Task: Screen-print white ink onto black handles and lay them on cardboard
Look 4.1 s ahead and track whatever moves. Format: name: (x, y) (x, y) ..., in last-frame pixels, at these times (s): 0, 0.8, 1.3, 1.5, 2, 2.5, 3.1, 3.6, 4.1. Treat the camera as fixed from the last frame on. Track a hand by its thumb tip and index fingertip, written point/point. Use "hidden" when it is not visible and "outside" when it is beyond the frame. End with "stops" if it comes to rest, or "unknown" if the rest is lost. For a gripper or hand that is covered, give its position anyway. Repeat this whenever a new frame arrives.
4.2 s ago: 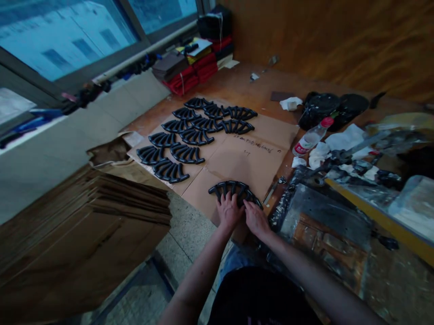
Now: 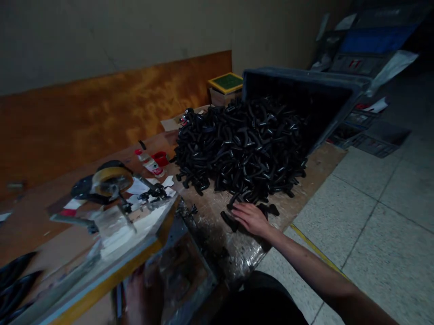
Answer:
handful of loose black handles: hidden (274, 178) (257, 189) (246, 191) (243, 201) (241, 199) (241, 208) (241, 208) hidden
curved black handle: hidden hidden hidden hidden (306, 184) (308, 191) (287, 187) (285, 188) hidden
left hand: (170, 260)/(163, 244) (274, 184)/(275, 170) (250, 190)/(250, 179) (237, 198)/(236, 188) (251, 225)/(256, 212) (239, 226)/(245, 213) (231, 227)/(241, 215) (226, 234)/(229, 218) (137, 299)/(140, 287)
right hand: (241, 218)/(235, 209) (282, 173)/(283, 172) (265, 180)/(267, 175) (253, 187)/(258, 178) (284, 189)/(287, 184) (262, 199)/(268, 192) (288, 192)/(286, 188) (287, 188)/(288, 184) (200, 246)/(193, 248)

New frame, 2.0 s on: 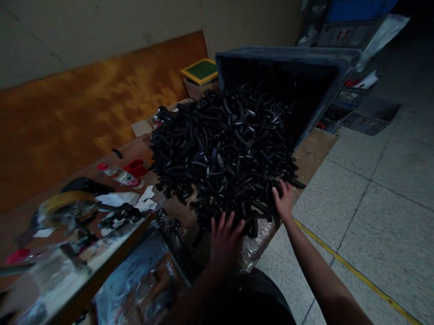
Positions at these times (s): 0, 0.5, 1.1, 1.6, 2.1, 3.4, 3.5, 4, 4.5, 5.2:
aluminium printing screen frame: (85, 271) (85, 271) (85, 271) (85, 271) (85, 271) outside outside outside outside outside
small ink-covered squeegee: (56, 269) (56, 269) (56, 269) (56, 269) (56, 269) outside outside outside outside hidden
tape roll counterweight: (68, 209) (68, 209) (68, 209) (68, 209) (68, 209) (68, 209) (68, 209) (68, 209) (68, 209) (53, 207)
curved black handle: (293, 182) (296, 190) (274, 187) (272, 189) hidden hidden hidden hidden hidden hidden
left hand: (236, 237)/(240, 222) (225, 237)/(231, 222) (216, 239)/(226, 225) (208, 251)/(211, 232) outside unknown
right hand: (271, 190)/(274, 183) (248, 204)/(255, 195) (277, 191)/(274, 186) (274, 187)/(276, 182) (175, 275)/(169, 277) (113, 293)/(97, 282) (115, 302)/(111, 295) outside/(121, 315) outside (89, 261)/(99, 240)

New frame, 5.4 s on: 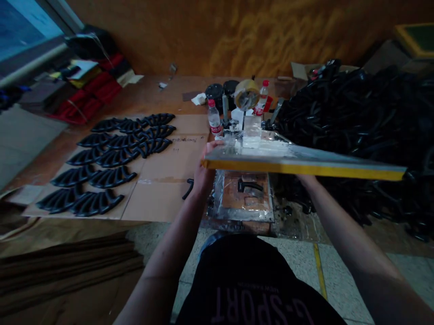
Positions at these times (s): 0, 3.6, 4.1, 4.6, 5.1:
aluminium printing screen frame: (278, 158) (281, 145) stops
curved black handle: hidden (249, 185) (205, 184) (176, 188) (175, 190)
left hand: (208, 145)/(220, 144) (208, 142)/(218, 139) (210, 186)/(214, 192) (179, 191)/(175, 195) (210, 135)/(223, 139)
right hand: (285, 155)/(282, 159) (267, 170)/(270, 171) (254, 184)/(250, 185) (296, 175)/(292, 168) (254, 187)/(241, 183)

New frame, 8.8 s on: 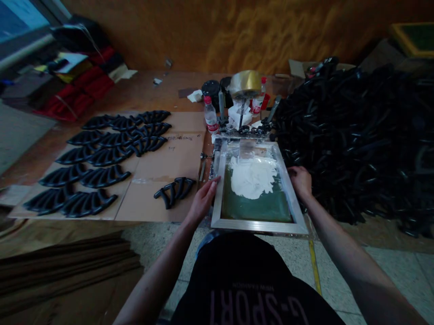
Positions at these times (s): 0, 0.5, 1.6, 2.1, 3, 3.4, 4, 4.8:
aluminium printing screen frame: (255, 185) (251, 183) (279, 146) (277, 143) stops
small ink-covered squeegee: (248, 149) (243, 183) (248, 125) stops
tape roll counterweight: (245, 85) (246, 90) (243, 93) stops
curved black handle: hidden hidden (245, 184) (216, 189) (154, 199) hidden hidden hidden
curved black handle: hidden hidden hidden hidden (283, 182) (244, 185) stops
left hand: (216, 184)/(220, 180) (222, 191)/(218, 181) (206, 141)/(216, 139) (216, 193)/(218, 195) (166, 198)/(158, 204) unknown
right hand: (283, 171)/(275, 168) (251, 186)/(246, 187) (271, 163)/(274, 165) (235, 198)/(234, 201) (285, 189)/(287, 189) (250, 189)/(243, 184) (200, 194)/(198, 196) (184, 191)/(184, 188)

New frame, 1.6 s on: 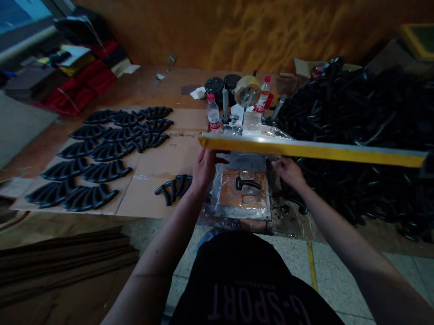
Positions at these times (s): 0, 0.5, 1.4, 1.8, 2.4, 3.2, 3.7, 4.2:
curved black handle: (248, 183) (218, 187) (155, 195) hidden hidden hidden hidden hidden
fan-shaped bunch of black handles: hidden hidden (176, 186) (174, 185) (172, 184) (163, 180) (161, 178) (135, 158)
curved black handle: hidden hidden (284, 183) (245, 184) stops
left hand: (210, 139)/(220, 137) (218, 191)/(220, 194) (167, 194)/(159, 200) unknown
right hand: (274, 163)/(276, 165) (236, 197)/(236, 200) (287, 189)/(289, 189) (252, 188)/(244, 183) (202, 192)/(199, 193) (185, 188)/(186, 185) (185, 194)/(183, 189) (188, 197)/(180, 194)

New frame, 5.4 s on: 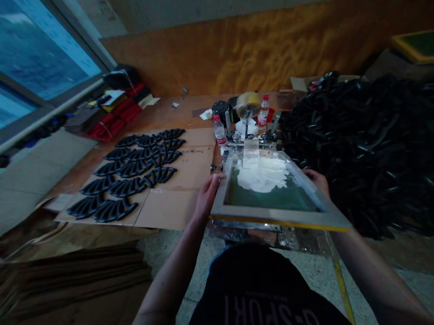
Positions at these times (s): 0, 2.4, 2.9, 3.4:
aluminium printing screen frame: (268, 185) (272, 153) (272, 153) (262, 192)
curved black handle: hidden (296, 184) (268, 189) hidden
right hand: (298, 171)/(294, 168) (302, 186)/(299, 185) (277, 190)/(268, 182) (277, 182)/(277, 182)

